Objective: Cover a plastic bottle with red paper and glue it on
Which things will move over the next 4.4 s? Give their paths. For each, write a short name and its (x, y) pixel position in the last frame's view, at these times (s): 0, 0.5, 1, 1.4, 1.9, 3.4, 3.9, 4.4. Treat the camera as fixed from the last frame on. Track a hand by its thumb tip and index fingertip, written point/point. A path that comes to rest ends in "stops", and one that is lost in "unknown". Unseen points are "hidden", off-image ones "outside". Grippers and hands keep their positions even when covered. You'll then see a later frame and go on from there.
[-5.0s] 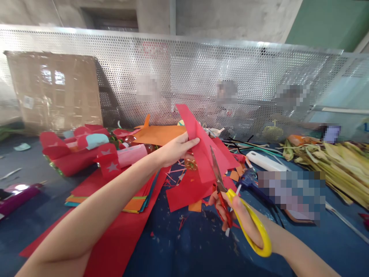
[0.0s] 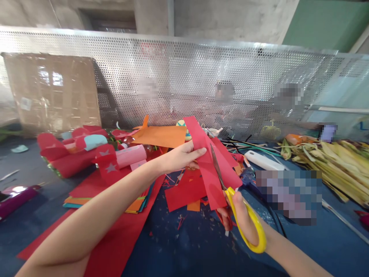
red paper sheet: (219, 160) (220, 160) (221, 161) (222, 161) (221, 163) (228, 168) stops
left hand: (209, 151)/(214, 151) (210, 151)/(214, 152) (208, 151)/(214, 152) (210, 151)/(215, 149) (210, 151)/(214, 151) (219, 162)/(223, 162) (221, 161)/(221, 161) (211, 144)/(211, 146)

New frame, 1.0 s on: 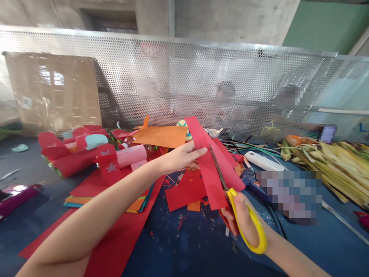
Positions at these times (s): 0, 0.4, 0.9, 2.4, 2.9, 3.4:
red paper sheet: (222, 162) (222, 162) (222, 163) (229, 168) stops
left hand: (209, 151)/(214, 152) (210, 151)/(216, 150) (211, 151)/(214, 151) (220, 162)/(224, 162) (222, 161)/(221, 161) (212, 144)/(212, 146)

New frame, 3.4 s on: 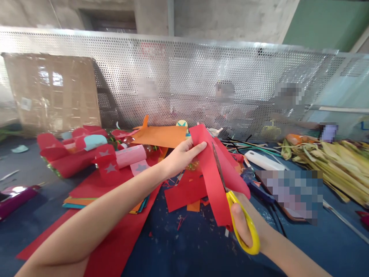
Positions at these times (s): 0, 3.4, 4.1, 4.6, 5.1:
red paper sheet: (226, 168) (239, 167) (241, 166) (244, 166) (247, 167)
left hand: (211, 144)/(211, 146) (223, 161)/(225, 165) (223, 162)/(226, 165) (224, 165)/(227, 168) (225, 166)/(227, 169)

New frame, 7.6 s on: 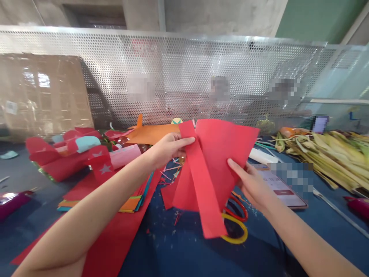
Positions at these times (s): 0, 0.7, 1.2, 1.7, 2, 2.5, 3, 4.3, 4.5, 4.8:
red paper sheet: (219, 160) (230, 165) (211, 194) (219, 188) (220, 185) (221, 187) (219, 189) (226, 193) stops
red paper strip: (202, 181) (155, 173) stops
plastic bottle with green cap: (189, 145) (189, 145) (203, 141) (226, 136) (223, 133) (242, 138) (247, 135) (253, 144) stops
left hand: (197, 140)/(197, 143) (181, 146)/(176, 145) (188, 147)/(193, 141) (190, 137)/(198, 143) (196, 144)/(198, 142) (194, 145)/(197, 141) (199, 147)/(199, 141) (207, 153)/(207, 145) (207, 153)/(207, 145) (204, 161)/(208, 144)
right hand: (227, 159)/(222, 157) (245, 149)/(245, 147) (222, 160)/(219, 160) (235, 153)/(231, 153) (234, 153)/(230, 155) (244, 147)/(245, 146) (242, 149)/(243, 144) (247, 147)/(244, 144) stops

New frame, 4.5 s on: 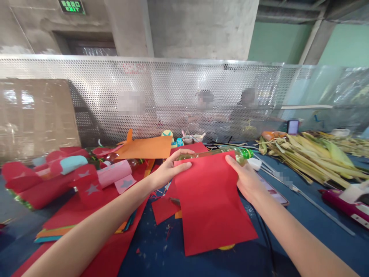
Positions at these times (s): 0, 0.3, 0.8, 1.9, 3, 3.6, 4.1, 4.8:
red paper sheet: (212, 200) (212, 200) (212, 201) (205, 204) (208, 201) (204, 176) (195, 168) (214, 171)
plastic bottle with green cap: (212, 155) (213, 155) (213, 157) (213, 169) (208, 167) (200, 167) (195, 163) (227, 175)
left hand: (192, 163)/(193, 155) (190, 171)/(194, 155) (191, 169)/(192, 156) (207, 188)/(200, 156) (204, 180)/(206, 166) (201, 168)/(201, 166) (204, 173)/(194, 158) (209, 196)/(208, 163)
right hand: (226, 155)/(225, 152) (227, 155)/(226, 152) (226, 155)/(224, 154) (218, 164)/(216, 158) (222, 163)/(227, 169) (225, 159)/(233, 156) (206, 179)/(203, 169) (201, 199)/(199, 170)

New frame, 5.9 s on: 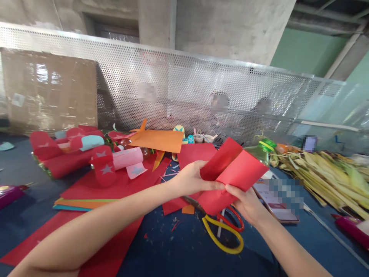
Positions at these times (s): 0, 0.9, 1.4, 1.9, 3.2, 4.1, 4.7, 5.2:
red paper sheet: (231, 175) (236, 177) (235, 178) (231, 177) (209, 195) (208, 218) (215, 202) (212, 193)
plastic bottle with green cap: (239, 174) (239, 171) (237, 174) (234, 173) (210, 182) (219, 199) (218, 186) (213, 181)
left hand: (228, 187)/(224, 170) (219, 188)/(227, 168) (224, 193)/(235, 174) (215, 195)/(226, 181) (224, 170)/(220, 168) (235, 209)/(238, 194) (233, 177)/(229, 175) (227, 175)/(219, 166)
right hand: (225, 184)/(223, 175) (231, 171)/(238, 159) (233, 169)/(235, 161) (231, 170)/(232, 161) (238, 168)/(222, 163) (252, 161)/(237, 161) (251, 163)/(223, 161) unknown

